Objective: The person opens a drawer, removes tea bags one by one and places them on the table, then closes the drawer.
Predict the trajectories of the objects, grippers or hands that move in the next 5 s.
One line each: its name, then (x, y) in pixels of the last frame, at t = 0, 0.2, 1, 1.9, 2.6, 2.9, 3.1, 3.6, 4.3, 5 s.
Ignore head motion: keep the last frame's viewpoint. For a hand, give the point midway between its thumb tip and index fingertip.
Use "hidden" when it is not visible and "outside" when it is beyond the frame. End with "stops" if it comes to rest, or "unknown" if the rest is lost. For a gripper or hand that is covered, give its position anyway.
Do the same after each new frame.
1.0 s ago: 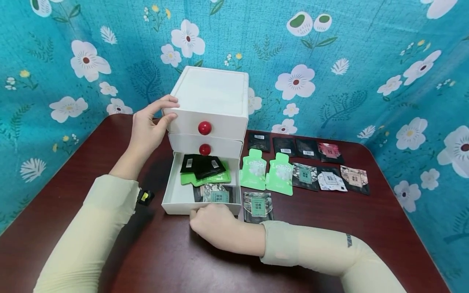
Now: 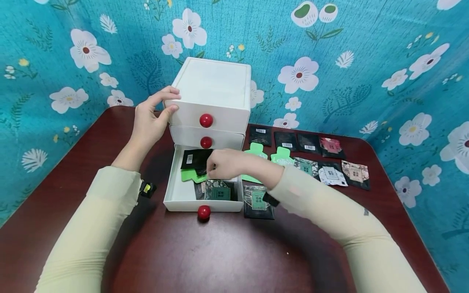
teal patterned tea bag: (216, 191) (216, 191) (218, 191) (220, 180) (282, 162) (296, 185) (295, 195) (289, 203) (288, 203) hidden
right hand: (215, 179) (222, 173) (225, 178) (225, 175) (289, 156) (303, 173) (302, 184) (301, 190) (276, 162) (202, 165)

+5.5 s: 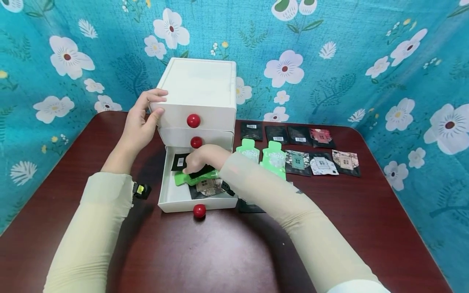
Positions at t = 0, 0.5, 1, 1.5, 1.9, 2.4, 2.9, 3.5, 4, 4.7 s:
black tea bag with barcode: (182, 163) (187, 185) (187, 190) (190, 189) (190, 189) (189, 183) (195, 172) (233, 162) (279, 159) (316, 179)
black tea bag with barcode: (201, 170) (203, 180) (215, 186) stops
right hand: (192, 172) (193, 173) (194, 185) (188, 179) (188, 180) (186, 172) (200, 155) (245, 149) (293, 149) (329, 167)

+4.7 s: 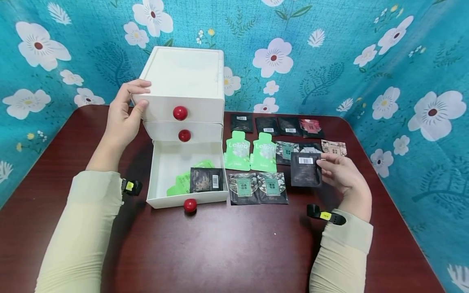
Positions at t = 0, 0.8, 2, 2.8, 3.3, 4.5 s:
black tea bag with barcode: (306, 170) (302, 182) (297, 186) (294, 183) stops
right hand: (318, 158) (316, 172) (310, 169) (225, 149) (199, 158) (206, 173)

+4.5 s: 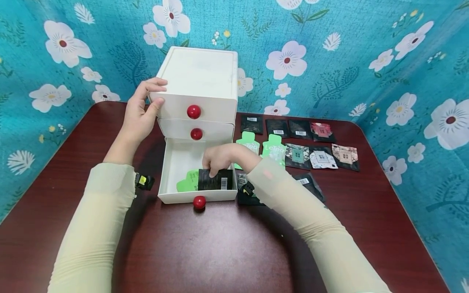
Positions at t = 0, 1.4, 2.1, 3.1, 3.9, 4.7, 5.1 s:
black tea bag with barcode: (215, 180) (260, 146) (334, 163) (333, 185) (328, 185) stops
bright green bottle-shaped tea bag: (192, 181) (192, 181) (192, 181) (192, 181) (192, 181) (192, 181) (210, 166)
right hand: (217, 171) (262, 138) (343, 152) (347, 180) (323, 161) (207, 157) (206, 171)

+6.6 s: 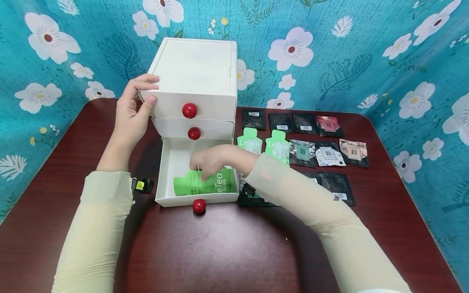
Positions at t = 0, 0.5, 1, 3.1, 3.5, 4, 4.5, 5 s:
bright green bottle-shaped tea bag: (207, 182) (210, 159) (256, 147) (371, 190) stops
right hand: (208, 174) (211, 155) (262, 138) (393, 183) (381, 163) (290, 128) (214, 145) (201, 163)

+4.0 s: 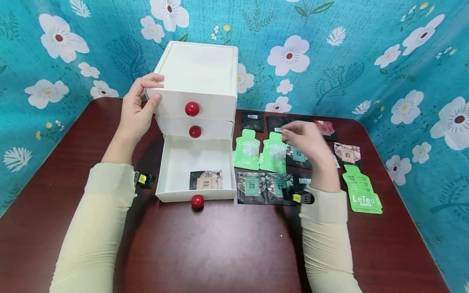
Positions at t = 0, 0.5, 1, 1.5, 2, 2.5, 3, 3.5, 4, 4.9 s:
pink patterned tea bag: (206, 180) (206, 180) (206, 180) (206, 180) (207, 180) (207, 181) (204, 171) (217, 155) (251, 149) (262, 193)
right hand: (287, 129) (215, 143) (202, 161) (198, 165) (202, 169) (206, 174) (209, 160) (224, 148) (260, 139) (272, 184)

